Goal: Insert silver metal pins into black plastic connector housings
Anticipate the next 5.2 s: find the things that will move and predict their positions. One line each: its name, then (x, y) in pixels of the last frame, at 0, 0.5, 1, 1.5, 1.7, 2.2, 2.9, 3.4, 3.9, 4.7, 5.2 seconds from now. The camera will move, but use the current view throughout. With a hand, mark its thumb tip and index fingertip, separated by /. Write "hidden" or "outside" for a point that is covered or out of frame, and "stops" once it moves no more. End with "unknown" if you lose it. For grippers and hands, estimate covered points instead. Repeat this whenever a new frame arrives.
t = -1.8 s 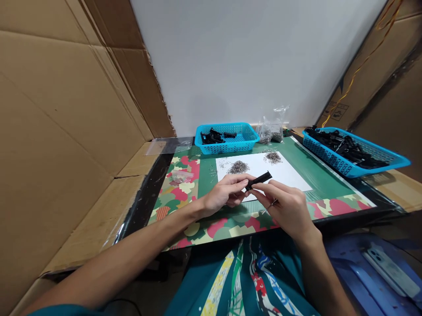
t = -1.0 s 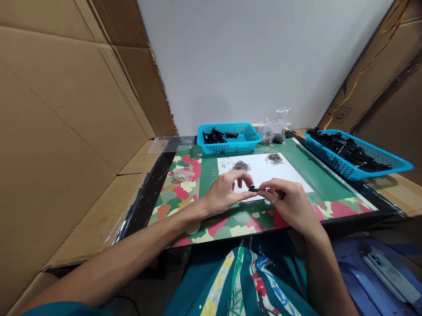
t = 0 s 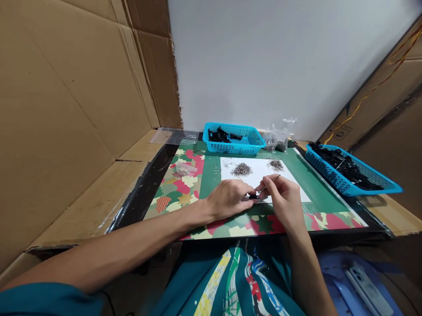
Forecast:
black plastic connector housing: (255, 196) (254, 197) (255, 197) (255, 196) (252, 194) (258, 192) (244, 163) (247, 167) (244, 184) (254, 193) (257, 196)
thin metal pick tool: (269, 183) (270, 184) (271, 185) (269, 183) (261, 182) (282, 179) (263, 190) (268, 189) (270, 194) (274, 206) hidden
left hand: (253, 200)/(254, 200) (252, 200)/(256, 198) (255, 201)/(255, 200) (255, 200)/(253, 200) (254, 199)/(252, 200) (254, 196)/(254, 195) (245, 165)/(240, 163) (248, 167)/(248, 167) (251, 167)/(254, 177) (261, 177)/(257, 181) (263, 179)/(258, 183)
right hand: (264, 177)/(261, 188) (266, 177)/(260, 188) (265, 178)/(261, 193) (260, 178)/(259, 194) (260, 179)/(259, 195) (280, 171)/(272, 187) (252, 193)/(252, 196) (258, 193)/(258, 195) (262, 190)/(264, 194) (262, 187)/(263, 187) (262, 185)/(261, 188)

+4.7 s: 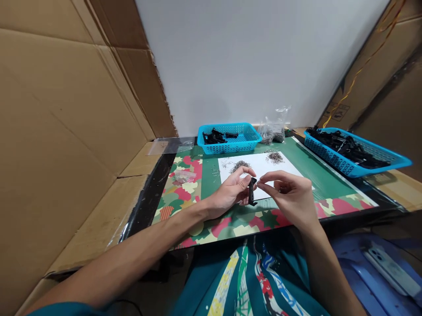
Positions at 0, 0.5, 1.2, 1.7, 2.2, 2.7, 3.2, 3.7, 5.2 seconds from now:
black plastic connector housing: (252, 191) (255, 194) (256, 196) (252, 197) (249, 185) (260, 178) (257, 184) stops
thin metal pick tool: (274, 201) hidden hidden hidden hidden (274, 181) (285, 175) (269, 175) hidden
left hand: (256, 174)/(255, 178) (258, 176)/(256, 180) (261, 179)/(258, 181) (260, 182)/(260, 191) (259, 187)/(260, 186) (255, 176)/(256, 172) (247, 187)/(250, 182) (252, 192)/(251, 193) (252, 193)/(251, 192)
right hand: (260, 184)/(261, 184) (259, 182)/(259, 184) (259, 182)/(258, 184) (257, 187)/(258, 184) (255, 186)/(254, 183) (263, 183)/(262, 181) (276, 174)/(271, 180) (263, 167)/(263, 185) (256, 192)/(254, 196)

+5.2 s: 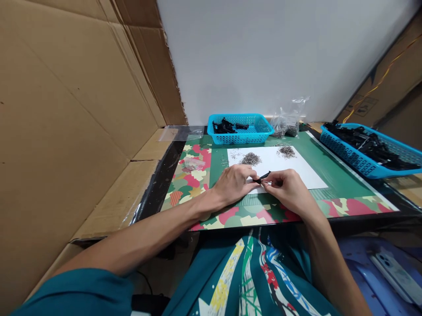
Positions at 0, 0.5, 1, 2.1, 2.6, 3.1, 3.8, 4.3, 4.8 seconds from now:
black plastic connector housing: (262, 177) (264, 178) (262, 179) (262, 176) (265, 169) (266, 165) (264, 170) (269, 161) (269, 160)
left hand: (260, 184)/(258, 183) (260, 185)/(257, 183) (259, 183)/(258, 182) (259, 184)/(260, 180) (260, 177)/(262, 177) (264, 177)/(261, 176) (272, 173)/(268, 171) (270, 166)/(263, 167) (269, 164)/(260, 167)
right hand: (264, 183)/(262, 187) (274, 167)/(269, 177) (265, 177)/(265, 181) (266, 180)/(264, 180) (265, 175)/(266, 182) (267, 174)/(267, 181) (272, 170)/(265, 172) (269, 170)/(262, 165) (267, 171)/(260, 166)

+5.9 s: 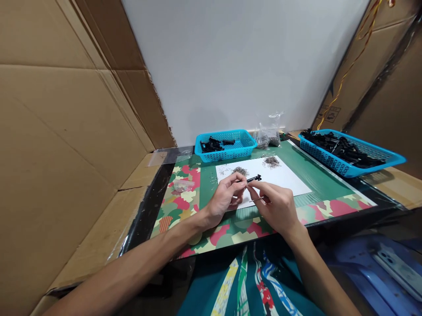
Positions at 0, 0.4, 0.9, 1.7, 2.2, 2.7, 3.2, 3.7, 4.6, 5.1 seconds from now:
black plastic connector housing: (252, 179) (252, 178) (253, 177) (255, 175) (256, 176) (256, 177) (258, 178) (257, 178) (256, 194) (259, 196)
thin metal pick tool: hidden (267, 205) (268, 203) (274, 209) (272, 210) (270, 212) (268, 213) (265, 212) (267, 203) (274, 194)
left hand: (250, 181)/(244, 186) (255, 183)/(249, 186) (254, 186)/(251, 190) (253, 186)/(250, 162) (251, 189)/(256, 169) (251, 189)/(259, 171) (251, 192)/(261, 171) (251, 188)/(260, 174) (252, 197)/(252, 192) (250, 201)/(252, 198)
right hand: (252, 188)/(248, 187) (257, 189)/(256, 191) (256, 188)/(254, 191) (260, 189)/(255, 191) (259, 190)/(253, 194) (258, 191)/(253, 194) (260, 194)/(254, 198) (258, 193)/(251, 194) (260, 194)/(256, 197) (271, 177)/(258, 187)

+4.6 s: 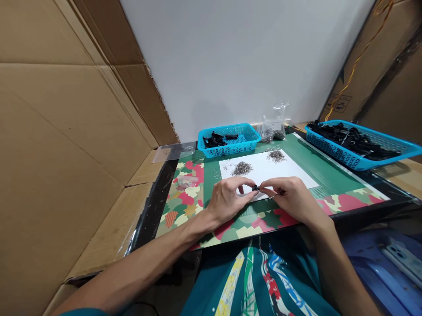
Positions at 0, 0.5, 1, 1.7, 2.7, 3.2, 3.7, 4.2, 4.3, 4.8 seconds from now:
black plastic connector housing: (260, 189) (262, 190) (259, 191) (257, 193) (258, 193) (257, 192) (255, 178) (260, 195) (261, 199) (257, 187)
thin metal pick tool: (271, 197) (278, 189) (278, 177) (265, 178) (265, 179) (264, 180) (297, 163) (287, 157) (281, 154) (274, 156)
left hand: (255, 192)/(255, 187) (253, 196)/(255, 193) (255, 197)/(255, 193) (255, 196)/(255, 193) (256, 196)/(256, 195) (257, 196)/(256, 195) (251, 186)/(250, 181) (258, 200)/(259, 195) (260, 204)/(262, 199) (257, 193)/(262, 188)
right hand: (263, 189)/(259, 191) (275, 171)/(262, 181) (266, 185)/(268, 186) (261, 187)/(260, 192) (264, 188)/(260, 193) (262, 188)/(258, 193) (285, 168)/(280, 169) (276, 161)/(279, 165) (273, 159)/(276, 161) (268, 162)/(270, 162)

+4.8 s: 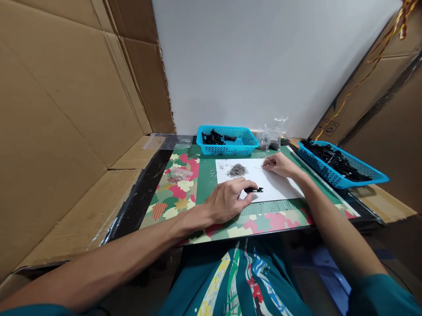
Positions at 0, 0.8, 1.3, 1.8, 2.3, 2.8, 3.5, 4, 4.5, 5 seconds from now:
thin metal pick tool: (270, 163) (262, 170) (258, 170) (266, 174) (273, 182) (267, 184) (265, 183) (271, 180) (279, 174) (271, 177)
left hand: (253, 195)/(258, 190) (257, 180)/(253, 189) (251, 176)/(249, 182) (254, 182)/(252, 185) (255, 195)/(257, 189) (256, 198)/(257, 192) (255, 197)/(257, 192) (256, 198)/(257, 192) (253, 191)/(256, 189) (255, 196)/(258, 190)
right hand: (264, 168)/(265, 169) (254, 181)/(256, 181) (252, 175)/(252, 180) (257, 182)/(258, 187) (268, 190)/(268, 196) (265, 190)/(265, 195) (265, 191)/(266, 196) (266, 180)/(265, 191) (269, 171)/(266, 182) (264, 177)/(266, 189)

